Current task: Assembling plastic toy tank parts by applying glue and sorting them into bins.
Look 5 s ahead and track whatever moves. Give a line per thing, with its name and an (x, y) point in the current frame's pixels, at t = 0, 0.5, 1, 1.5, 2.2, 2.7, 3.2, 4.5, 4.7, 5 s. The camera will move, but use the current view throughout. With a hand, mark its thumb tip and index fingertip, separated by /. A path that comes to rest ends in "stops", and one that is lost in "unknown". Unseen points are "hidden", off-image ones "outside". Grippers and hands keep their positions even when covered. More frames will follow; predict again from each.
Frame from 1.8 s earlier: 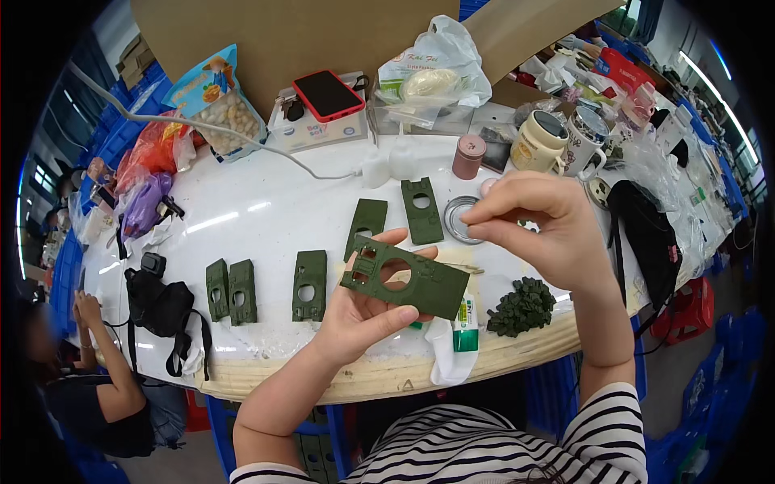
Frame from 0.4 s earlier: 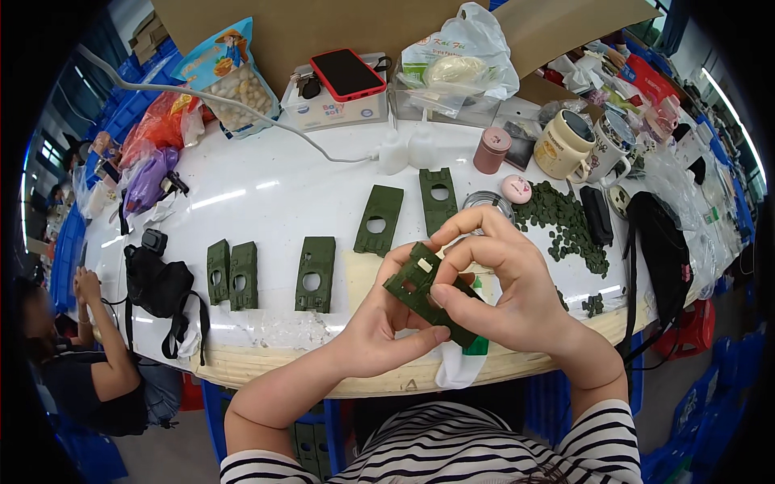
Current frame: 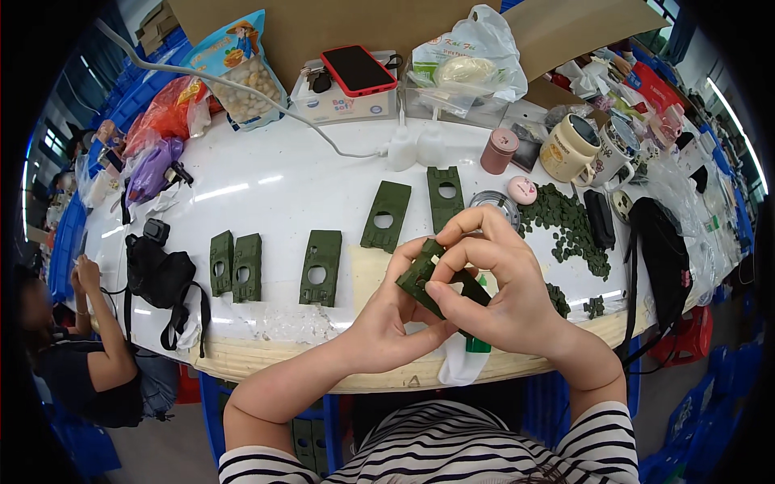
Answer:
green plastic tank hull: (434, 286) (434, 285) (435, 286) (441, 297) (438, 299) (426, 299) (424, 275) (392, 220) (393, 223) (398, 225)
small green plastic hatch: hidden hidden hidden hidden hidden hidden (586, 310) (468, 245) (463, 249) (452, 262)
left hand: (452, 323)/(440, 237) (454, 324)/(438, 235) (452, 326)/(440, 237) (453, 330)/(451, 240) (389, 272)/(427, 240) (436, 344)/(426, 240) (433, 308)/(433, 228) (379, 230)/(395, 190) (382, 235)/(396, 194) (390, 242)/(399, 195)
right hand: (437, 292)/(450, 284) (437, 291)/(451, 282) (440, 291)/(450, 281) (450, 284)/(463, 269) (476, 326)/(471, 239) (453, 345)/(481, 266) (589, 308)/(597, 305) (477, 252)/(464, 236) (476, 255)/(465, 245) (466, 270)/(465, 262)

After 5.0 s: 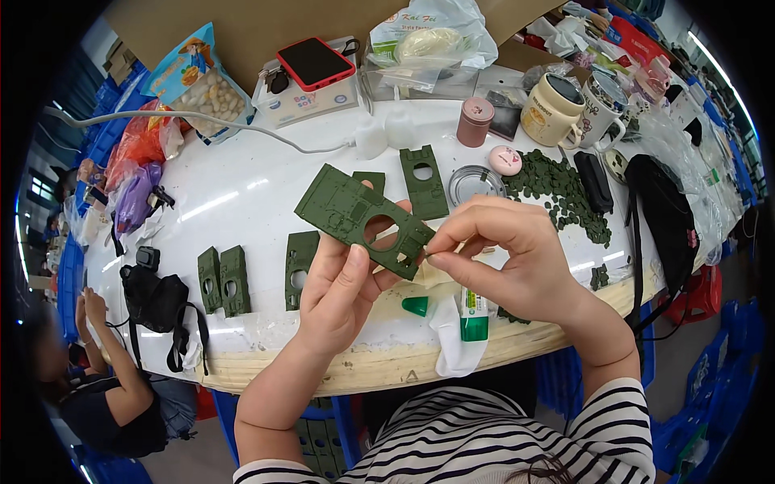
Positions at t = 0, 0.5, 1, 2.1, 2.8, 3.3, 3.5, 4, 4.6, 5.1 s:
green plastic tank hull: (364, 220) (363, 229) (366, 231) (384, 240) (391, 238) (352, 230) (242, 260) (254, 279) (261, 283) (261, 283)
small green plastic hatch: (425, 253) (419, 271) (417, 269) hidden hidden hidden hidden hidden hidden hidden
left hand: (356, 240)/(363, 187) (365, 253)/(359, 188) (374, 261)/(365, 191) (362, 252)/(393, 208) (379, 254)/(408, 211) (346, 236)/(366, 195) (245, 251)/(255, 223) (256, 277)/(246, 261) (267, 277)/(254, 278) (229, 268)/(212, 289)
right hand: (443, 260)/(439, 251) (435, 280)/(442, 269) (438, 276)/(441, 268) outside/(493, 459) (557, 483)/(539, 467) (597, 294)/(548, 289) (564, 259)/(519, 269) (452, 338)/(458, 333) (447, 352)/(454, 343) (442, 361)/(449, 352)

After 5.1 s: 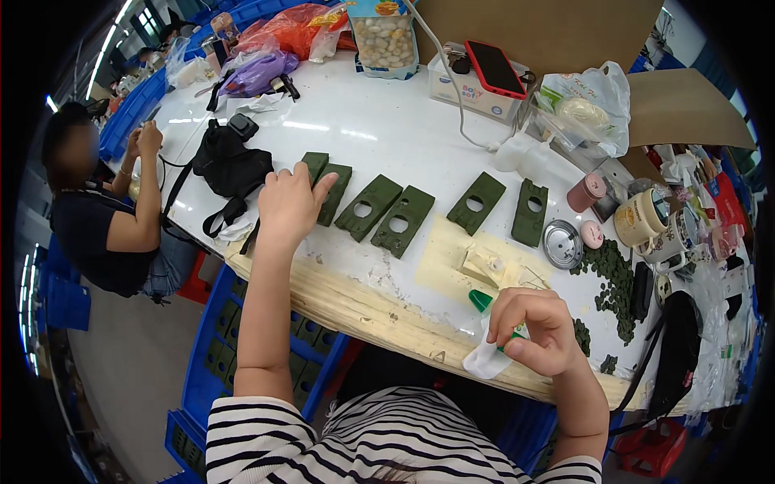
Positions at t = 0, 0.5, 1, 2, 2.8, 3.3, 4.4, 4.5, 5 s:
green plastic tank hull: (368, 207) (358, 210) (317, 201) (223, 402) (214, 398) (202, 388) (216, 395) stops
left hand: (332, 177)/(301, 185) (347, 208)/(319, 196) (315, 182)/(290, 184) (217, 405)/(209, 404) (215, 405)/(212, 401) (204, 390)/(213, 395) (216, 398)/(219, 401) stops
right hand: (500, 344)/(506, 342) (499, 341)/(504, 338) (499, 336)/(501, 331) (515, 339)/(517, 329) (508, 350)/(512, 336) (503, 354)/(508, 338) (497, 362)/(504, 344) stops

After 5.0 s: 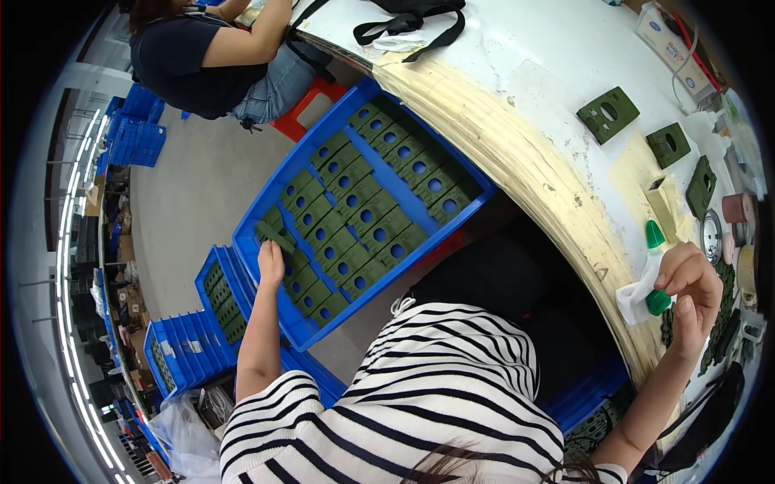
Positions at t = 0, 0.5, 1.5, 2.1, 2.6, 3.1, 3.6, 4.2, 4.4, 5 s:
green plastic tank hull: (275, 237) (270, 235) (262, 257) (277, 273) (289, 285) (247, 222) (253, 240) hidden hidden hidden
left hand: (273, 240)/(276, 242) (268, 239)/(271, 238) (269, 260)/(276, 266) (284, 272)/(291, 276) (295, 283)/(309, 287) (250, 221)/(261, 223) (249, 253)/(247, 259) (249, 239)/(248, 240) (255, 253)/(256, 253) (276, 272)/(276, 271)

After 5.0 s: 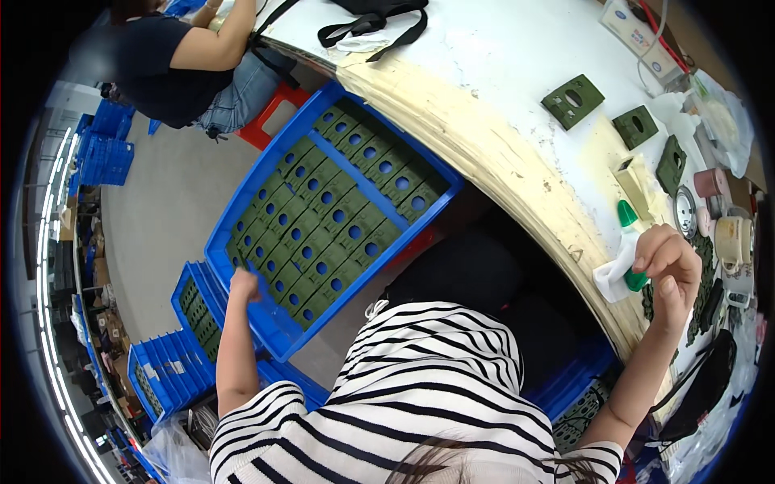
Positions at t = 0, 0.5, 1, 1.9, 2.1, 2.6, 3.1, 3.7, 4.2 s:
green plastic tank hull: (634, 127) (634, 127) (634, 127) (677, 157) (684, 178) (688, 188) (679, 121) (551, 38) (541, 58)
left hand: (252, 280)/(252, 279) (262, 301)/(258, 304) (652, 123)/(638, 102) (664, 173)/(669, 137) (665, 193)/(677, 161) (678, 209)/(702, 163) (704, 135)/(681, 104) (573, 53)/(550, 24) (566, 45)/(527, 4)
right hand: (664, 283)/(652, 274) (647, 281)/(647, 279) (694, 253)/(682, 265) outside outside/(605, 483) outside (662, 297)/(673, 297) (644, 265)/(654, 266) (712, 310)/(715, 311)

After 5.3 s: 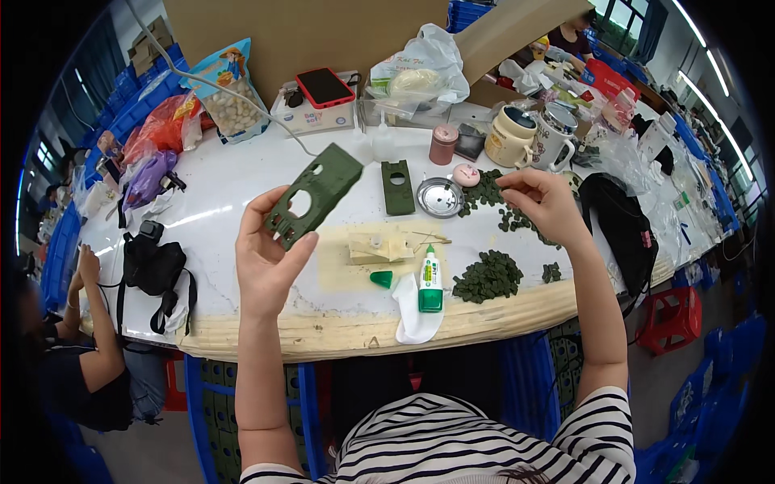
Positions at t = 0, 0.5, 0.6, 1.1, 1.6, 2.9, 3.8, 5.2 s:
green plastic tank hull: (312, 196) (369, 188) (365, 201) (355, 199) (360, 201) (374, 222) (379, 228) (367, 210)
small green plastic hatch: (499, 188) (442, 163) (436, 177) (428, 184) (428, 184) (410, 204) (409, 209) hidden
left hand: (312, 234)/(286, 190) (366, 225)/(344, 169) (367, 237)/(345, 183) (359, 218)/(342, 175) (368, 222)/(348, 178) (394, 252)/(368, 202) (398, 256)/(375, 210) (384, 239)/(352, 181)
right hand: (508, 196)/(503, 185) (447, 165)/(444, 152) (440, 183)/(436, 170) (434, 188)/(426, 177) (435, 181)/(428, 182) (417, 213)/(419, 204) (415, 215)/(414, 211) (466, 283)/(469, 274)

